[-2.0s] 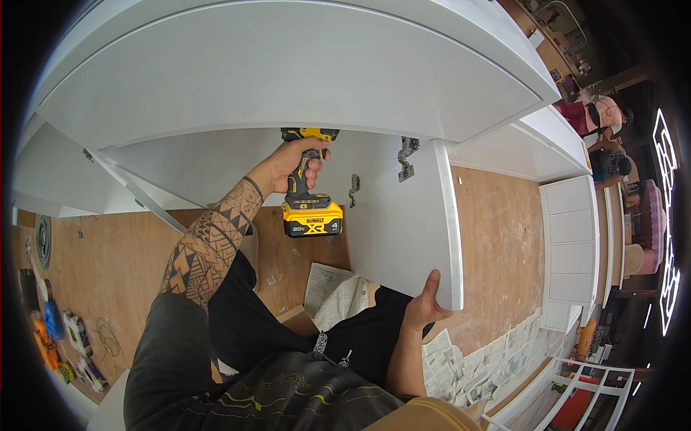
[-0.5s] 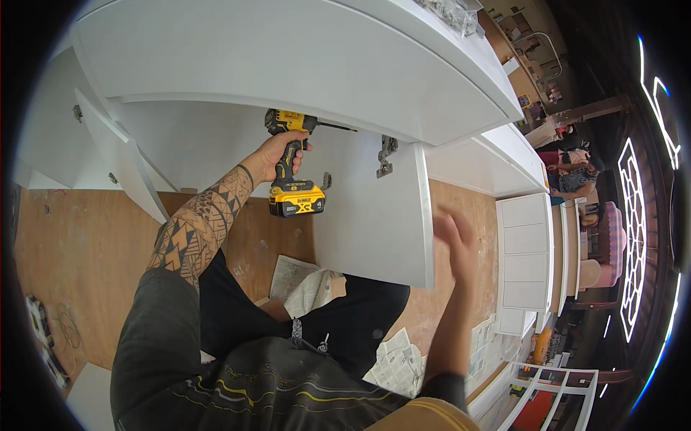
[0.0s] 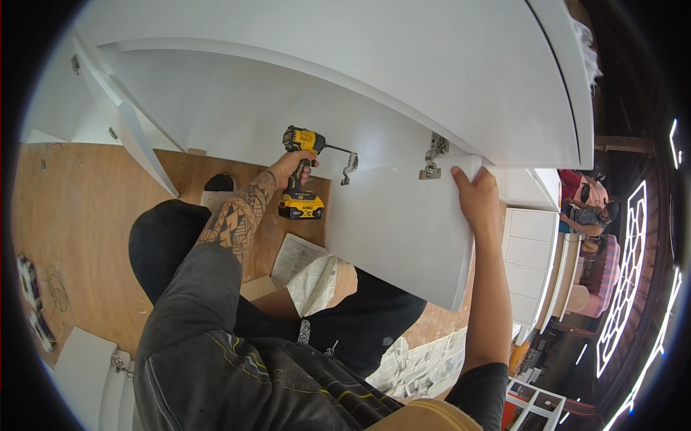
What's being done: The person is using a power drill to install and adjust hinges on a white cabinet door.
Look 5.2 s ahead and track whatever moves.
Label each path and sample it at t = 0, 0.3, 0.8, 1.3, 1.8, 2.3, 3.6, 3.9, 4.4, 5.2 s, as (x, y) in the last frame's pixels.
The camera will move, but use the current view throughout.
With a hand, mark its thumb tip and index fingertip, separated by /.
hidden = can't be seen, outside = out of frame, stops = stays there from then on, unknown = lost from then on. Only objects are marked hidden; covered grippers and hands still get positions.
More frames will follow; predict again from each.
yellow and black cordless drill: (300, 172) (304, 179) (307, 182) (307, 181) (308, 181) (307, 180) (355, 166) stops
white cabinet door with hinges: (402, 228) (404, 228) (405, 227) (406, 227) (406, 226) (405, 227) (414, 222) stops
left hand: (317, 155)/(317, 163) (318, 164)/(318, 172) (320, 167)/(319, 174) (319, 166)/(319, 173) (320, 165)/(322, 172) (320, 165)/(321, 172) (382, 150)/(387, 157) stops
right hand: (456, 170)/(469, 187) (463, 175)/(479, 196) (465, 176)/(483, 196) (466, 176)/(485, 196) (468, 176)/(485, 196) (468, 176)/(485, 198) (452, 166)/(467, 176) stops

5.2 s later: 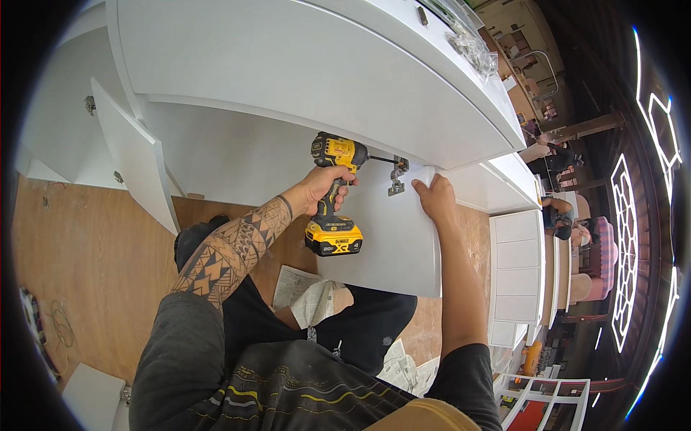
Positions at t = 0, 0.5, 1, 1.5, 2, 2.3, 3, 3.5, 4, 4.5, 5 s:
yellow and black cordless drill: (333, 193) (333, 192) (332, 191) (334, 190) (333, 190) (332, 190) (283, 201) (290, 218) stops
left hand: (352, 177)/(355, 182) (349, 176)/(352, 181) (354, 169)/(353, 181) (354, 169)/(351, 180) (354, 167)/(351, 179) (354, 166)/(352, 179) (298, 182)/(298, 193) (301, 202)/(302, 212) stops
right hand: (414, 183)/(430, 187) (414, 182)/(429, 188) (415, 182)/(430, 188) (414, 182)/(429, 189) (414, 181)/(429, 189) (413, 181)/(429, 190) (414, 180)/(429, 191) (421, 186)/(438, 200) stops

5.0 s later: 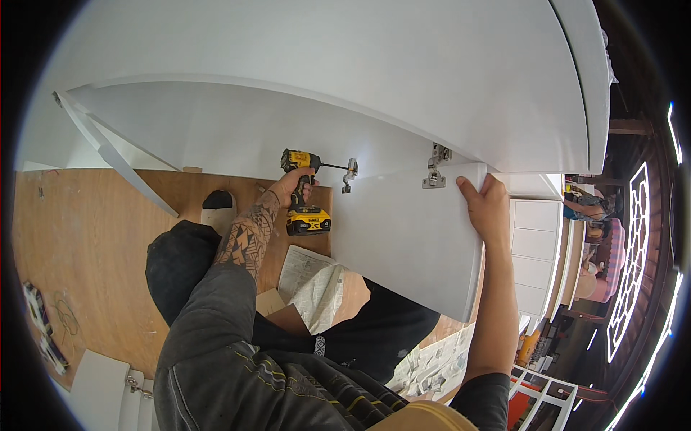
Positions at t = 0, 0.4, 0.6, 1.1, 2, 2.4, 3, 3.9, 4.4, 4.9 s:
yellow and black cordless drill: (303, 191) (294, 211) (292, 226) (274, 257) (271, 274) (271, 274) (271, 274) (271, 274) (271, 274) (280, 271)
white cabinet door with hinges: (408, 238) (410, 237) (411, 238) (414, 233) (403, 223) (402, 223) (412, 231) (411, 236) (402, 229) (415, 240)
left hand: (317, 170)/(317, 183) (308, 198)/(304, 205) (300, 229)/(294, 228) (272, 264)/(277, 248) unknown
right hand: (462, 179)/(485, 202) (459, 175)/(477, 194) (461, 176)/(476, 192) (455, 169)/(470, 181) (443, 158)/(457, 161) (444, 159)/(457, 161) (448, 161)/(462, 167) (454, 171)/(470, 183) (443, 162)/(461, 173) (448, 173)/(461, 187)

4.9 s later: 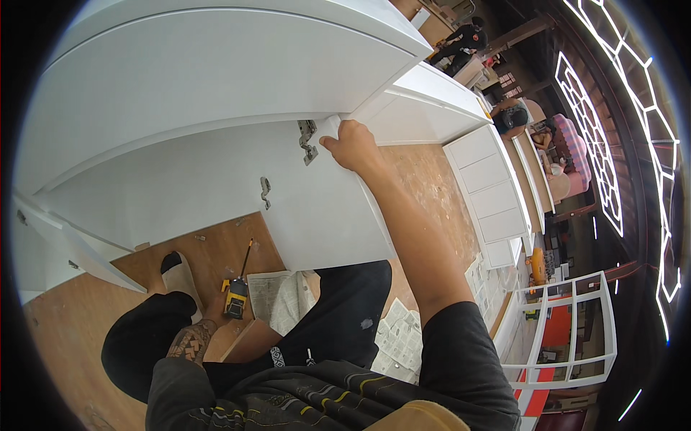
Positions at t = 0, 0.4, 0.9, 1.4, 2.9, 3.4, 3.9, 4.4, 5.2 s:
yellow and black cordless drill: (235, 296) (234, 259) (200, 205) (207, 198) (214, 188) (214, 194) (208, 199) (135, 258) (154, 401)
white cabinet door with hinges: (326, 212) (328, 209) (331, 218) (335, 223) (335, 223) (331, 225) (326, 205) (308, 208) (250, 160)
small metal screw: hidden (255, 195) (274, 129) (286, 135) (293, 136) hidden hidden hidden hidden
left hand: (240, 308)/(237, 287) (254, 268)/(246, 260) (237, 183)/(236, 186) (244, 171)/(246, 173) (253, 163)/(252, 169) (253, 163)/(254, 171) (234, 170)/(237, 177) (144, 233)/(141, 230) (103, 391)/(116, 376)
right hand: (322, 141)/(343, 147) (333, 138)/(356, 137) (347, 133)/(367, 137) (354, 133)/(375, 140) (352, 135)/(380, 145) (349, 138)/(373, 147) (390, 164)/(388, 171) (341, 262)/(330, 241) (180, 215)/(196, 158)

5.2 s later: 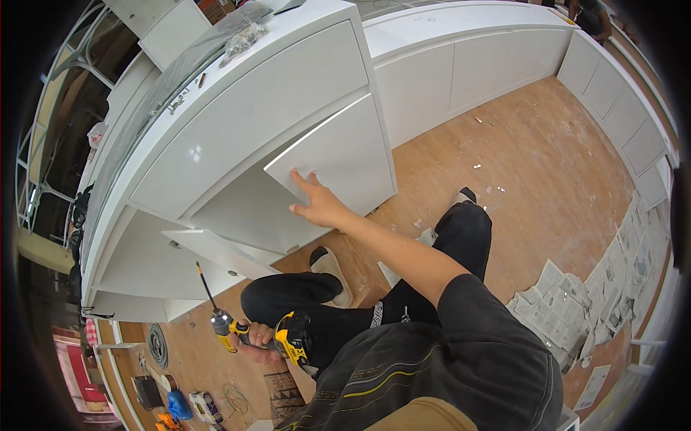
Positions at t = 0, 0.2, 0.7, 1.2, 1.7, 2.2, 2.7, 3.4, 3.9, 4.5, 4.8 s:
left hand: (227, 336)/(240, 323) (229, 329)/(243, 318) (226, 332)/(241, 322) (225, 331)/(241, 319) (227, 331)/(242, 321) (227, 329)/(244, 320) (229, 327)/(245, 317) (233, 327)/(248, 315) (234, 326)/(249, 315) stops
right hand: (293, 210)/(295, 170) (291, 205)/(295, 165) (324, 181)/(334, 157) (345, 270)/(346, 262) (360, 279)/(365, 270) (359, 275)/(363, 267) (360, 274)/(364, 266) (300, 165)/(294, 137) (310, 161)/(294, 135) (320, 158)/(298, 131) (317, 157)/(299, 129)

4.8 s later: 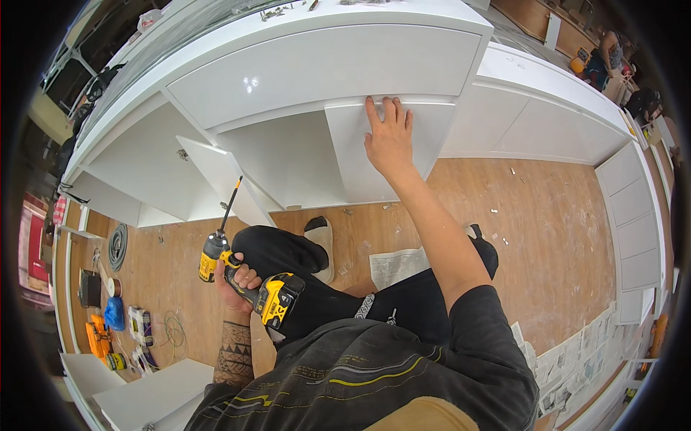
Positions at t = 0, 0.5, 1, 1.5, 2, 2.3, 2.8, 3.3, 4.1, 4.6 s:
yellow and black cordless drill: (243, 278) (243, 276) (290, 211) (366, 164) (371, 164) (372, 164) (373, 166) (373, 165) (375, 164) (367, 202)
white cabinet door with hinges: (384, 150) (385, 150) (416, 182) (440, 188) (448, 186) (449, 186) (447, 185) (449, 183) (447, 183) (442, 184)
left hand: (218, 260)/(238, 255) (219, 255)/(240, 253) (294, 182)/(306, 194) (374, 136)/(379, 150) (379, 136)/(385, 149) (380, 136)/(385, 150) (378, 137)/(384, 151) (378, 136)/(385, 150) (379, 135)/(387, 149) (385, 186)/(381, 193)
right hand: (374, 133)/(372, 99) (374, 131)/(369, 100) (428, 170)/(419, 162) (468, 191)/(466, 186) (481, 192)/(479, 186) (482, 190)/(479, 185) (482, 191)/(479, 185) (511, 216)/(514, 199) (479, 236)/(496, 221) (413, 249)/(425, 227)

